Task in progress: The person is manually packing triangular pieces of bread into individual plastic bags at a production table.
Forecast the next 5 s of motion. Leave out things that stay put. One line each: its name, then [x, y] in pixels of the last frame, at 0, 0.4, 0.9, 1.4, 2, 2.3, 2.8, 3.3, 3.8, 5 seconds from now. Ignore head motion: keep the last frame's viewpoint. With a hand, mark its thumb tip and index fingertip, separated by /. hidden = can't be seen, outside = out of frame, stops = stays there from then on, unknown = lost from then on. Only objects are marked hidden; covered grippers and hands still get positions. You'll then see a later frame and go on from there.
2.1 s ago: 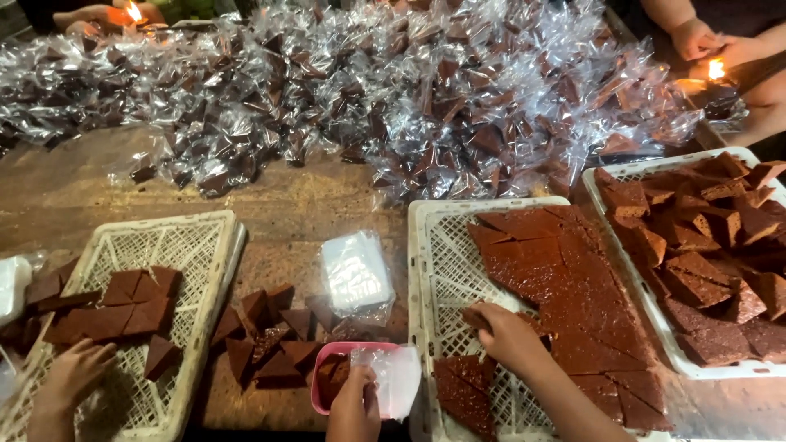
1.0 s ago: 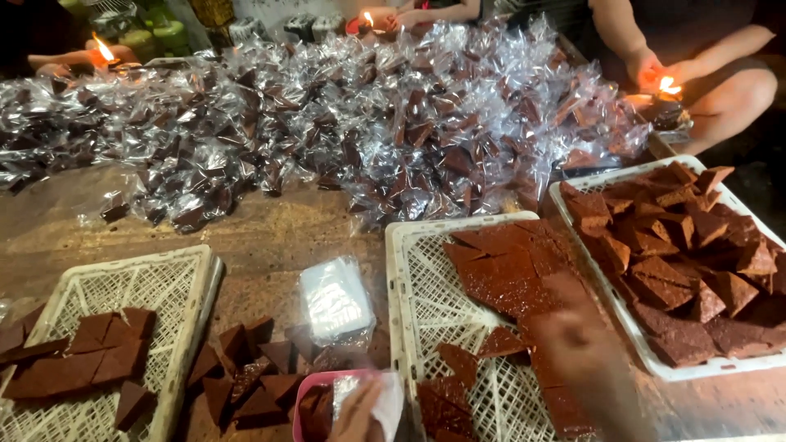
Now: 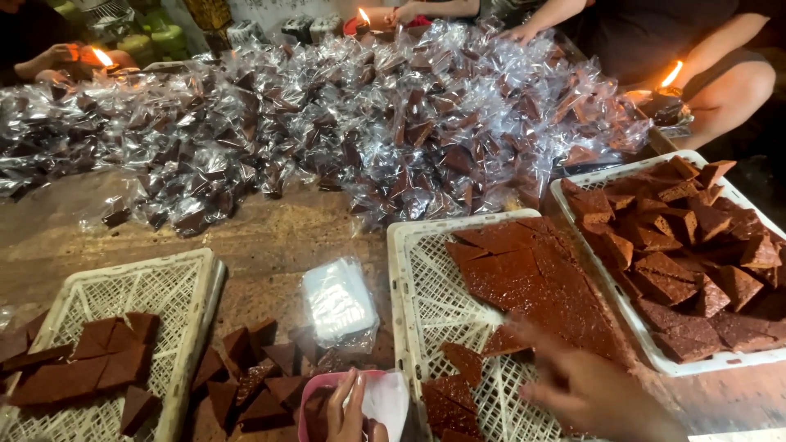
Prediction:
triangular brown bread piece: [463, 361] [463, 361] [457, 359] [449, 405] hidden hidden hidden hidden hidden hidden
triangular brown bread piece: hidden hidden hidden hidden [446, 392] [441, 392] [429, 399] hidden hidden hidden
triangular brown bread piece: hidden hidden hidden hidden hidden hidden hidden [435, 406] [418, 389] hidden
small clear plastic bag: [384, 400] [388, 400] [382, 400] [438, 411] hidden hidden hidden hidden hidden hidden
small clear plastic bag: hidden hidden hidden hidden [384, 401] [379, 405] [417, 397] hidden hidden hidden
small clear plastic bag: hidden hidden hidden hidden hidden hidden hidden [380, 405] [400, 389] hidden
left hand: [368, 426]/[362, 377] [375, 424]/[370, 376] [398, 423]/[396, 375] [435, 424]/[449, 386] [401, 415]/[395, 394] [389, 423]/[393, 414] [423, 408]/[425, 367] [359, 419]/[345, 410] [400, 414]/[408, 368] [408, 338]/[406, 339]
right hand: [522, 391]/[511, 331] [475, 355]/[481, 343] [464, 375]/[462, 349] [444, 403]/[434, 388] [476, 377]/[452, 364] [441, 407]/[447, 374] [447, 423]/[428, 396] [444, 398]/[438, 376] [446, 421]/[420, 391] [517, 382]/[496, 352]

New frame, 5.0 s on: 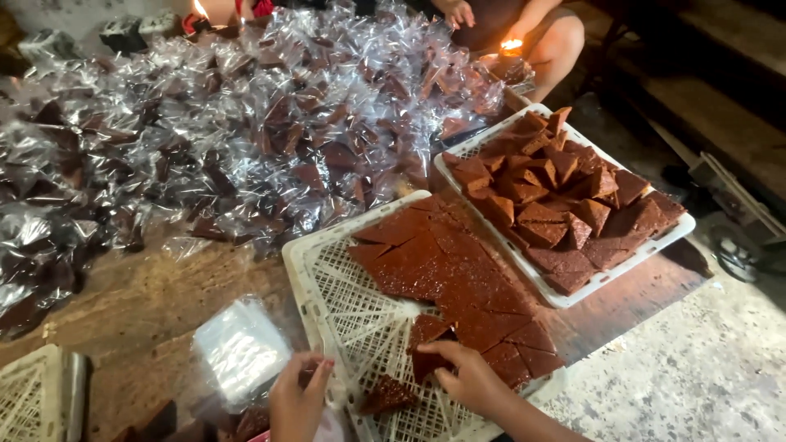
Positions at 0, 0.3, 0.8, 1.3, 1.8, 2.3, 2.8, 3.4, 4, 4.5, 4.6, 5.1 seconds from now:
triangular brown bread piece: [427, 328] [427, 328] [427, 328] [427, 328] [427, 328] [423, 329] [368, 421] hidden hidden hidden hidden hidden
triangular brown bread piece: [388, 395] [388, 395] [388, 395] [382, 417] [365, 409] hidden hidden hidden hidden hidden hidden hidden
triangular brown bread piece: [430, 361] [445, 301] [397, 403] hidden hidden hidden hidden hidden hidden hidden hidden hidden
triangular brown bread piece: hidden hidden hidden hidden hidden hidden hidden hidden [366, 349] [341, 402] [324, 440] hidden
small clear plastic bag: [325, 411] [335, 424] [406, 411] hidden hidden hidden hidden hidden hidden hidden hidden hidden
small clear plastic bag: hidden hidden hidden outside [351, 426] hidden hidden hidden hidden hidden hidden hidden
small clear plastic bag: hidden hidden hidden hidden hidden outside [329, 416] hidden hidden hidden hidden hidden
left hand: [328, 364]/[327, 364] [333, 415]/[335, 397] [389, 430]/[392, 414] outside outside/[372, 408] outside outside/[351, 395] [449, 406]/[436, 388] outside outside/[328, 435] outside/[320, 422] outside
right hand: [440, 373]/[415, 349] [457, 327]/[445, 293] [400, 384]/[378, 388] [372, 417]/[381, 410] [368, 431]/[364, 412] [417, 340]/[429, 318] outside/[354, 426] [346, 247]/[359, 229] [367, 358]/[371, 323] [369, 402]/[347, 390] outside/[324, 436] [360, 363]/[341, 326]

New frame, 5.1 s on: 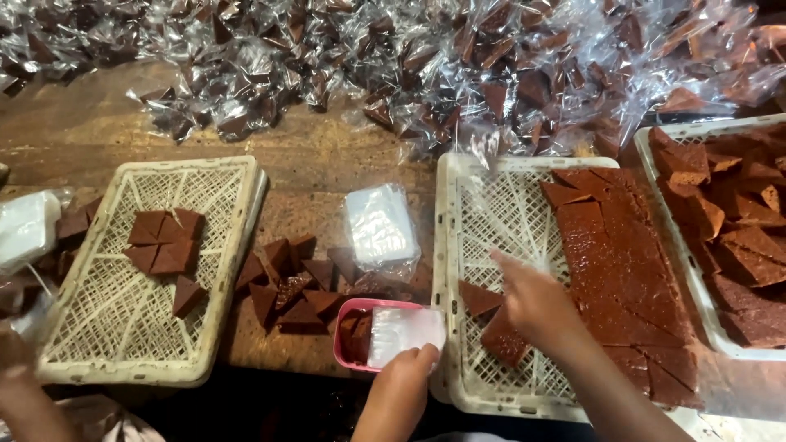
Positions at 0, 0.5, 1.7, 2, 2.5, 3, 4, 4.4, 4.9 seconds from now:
triangular brown bread piece: [479, 298] [448, 327] hidden hidden hidden hidden hidden hidden hidden
triangular brown bread piece: [501, 340] hidden [440, 317] [469, 220] hidden hidden hidden hidden hidden
triangular brown bread piece: [513, 322] [513, 322] [513, 322] [513, 322] [480, 336] [532, 246] hidden hidden hidden
triangular brown bread piece: [566, 311] [566, 311] [566, 311] [566, 311] [566, 311] [539, 322] [478, 345] [496, 355] hidden
small clear plastic bag: hidden hidden hidden hidden hidden [407, 334] [415, 332] [485, 361] hidden
left hand: [422, 379]/[425, 360] [427, 348]/[433, 315] [485, 360]/[491, 323] [436, 373]/[438, 356] [424, 352]/[440, 322] [440, 360]/[447, 344] [424, 355]/[441, 314] [480, 370]/[502, 337] [381, 325]/[368, 318]
right hand: [498, 287]/[490, 248] [464, 353]/[445, 319] [473, 360]/[458, 324] [535, 287]/[527, 246] [491, 358]/[476, 327] [542, 320]/[516, 286] [510, 380]/[484, 347] [489, 365]/[476, 348] [491, 374]/[480, 344]

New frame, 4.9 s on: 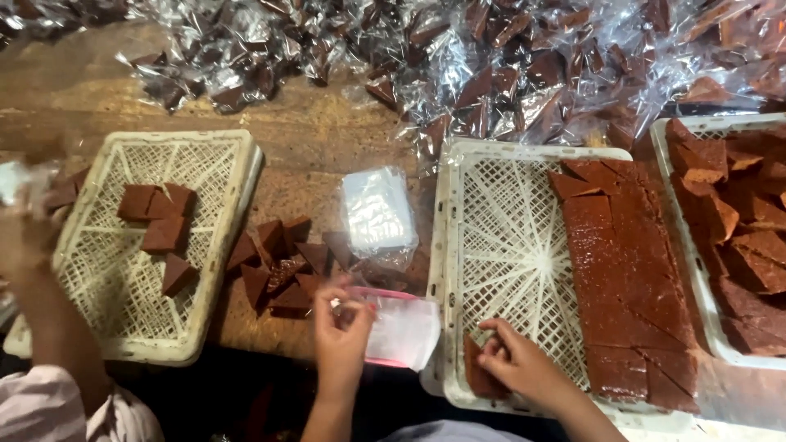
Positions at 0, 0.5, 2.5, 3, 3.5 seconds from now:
triangular brown bread piece: [481, 370] [489, 333] [483, 358] hidden hidden
left hand: [372, 314]/[359, 305] [366, 365]/[374, 339] [485, 394]/[506, 369] unknown
right hand: [483, 366]/[473, 335] [494, 339]/[489, 321] [497, 351]/[477, 346] [588, 311]/[584, 277] [589, 313]/[585, 282]

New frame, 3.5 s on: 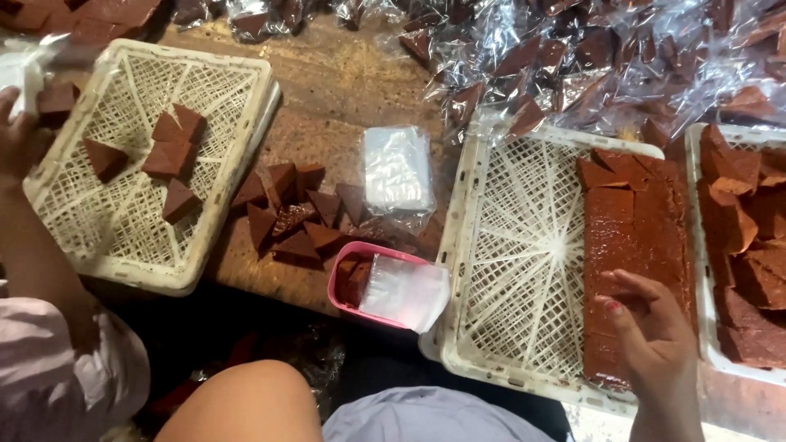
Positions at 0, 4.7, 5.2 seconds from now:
triangular brown bread piece: hidden [632, 356] [556, 328]
triangular brown bread piece: hidden [614, 368] [533, 348]
left hand: [68, 114]/[56, 101] [490, 339]/[504, 310] [513, 364]/[522, 326]
right hand: [612, 308]/[613, 277] [686, 365]/[688, 364] [580, 353]/[578, 332]

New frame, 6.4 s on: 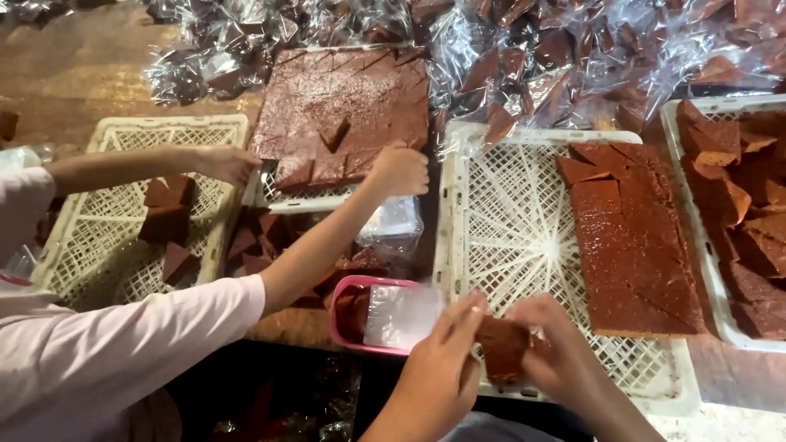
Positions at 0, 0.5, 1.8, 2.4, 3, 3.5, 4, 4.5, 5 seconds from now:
triangular brown bread piece: [501, 344] [482, 332] hidden hidden hidden hidden hidden hidden hidden
triangular brown bread piece: hidden hidden [505, 317] [506, 334] [470, 322] hidden hidden hidden hidden
triangular brown bread piece: hidden hidden hidden hidden [510, 306] [510, 306] [479, 338] [519, 317] hidden
small clear plastic bag: hidden hidden [404, 316] [409, 317] [454, 314] hidden hidden hidden hidden
small clear plastic bag: hidden hidden hidden hidden hidden [407, 315] [455, 326] [516, 321] hidden
left hand: [470, 358]/[484, 300] [471, 342]/[490, 303] [470, 352]/[480, 322] [416, 346]/[421, 336] [459, 338]/[465, 289] [415, 347]/[415, 347] [452, 342]/[463, 302] [535, 384]/[543, 358] [410, 329]/[417, 319]
right hand: [522, 354]/[501, 317] [513, 365]/[496, 340] [480, 360]/[471, 339] [504, 343]/[504, 313] [496, 358]/[469, 317] [527, 286]/[521, 237] [505, 364]/[482, 320] [519, 359]/[522, 331] [665, 301]/[699, 272]

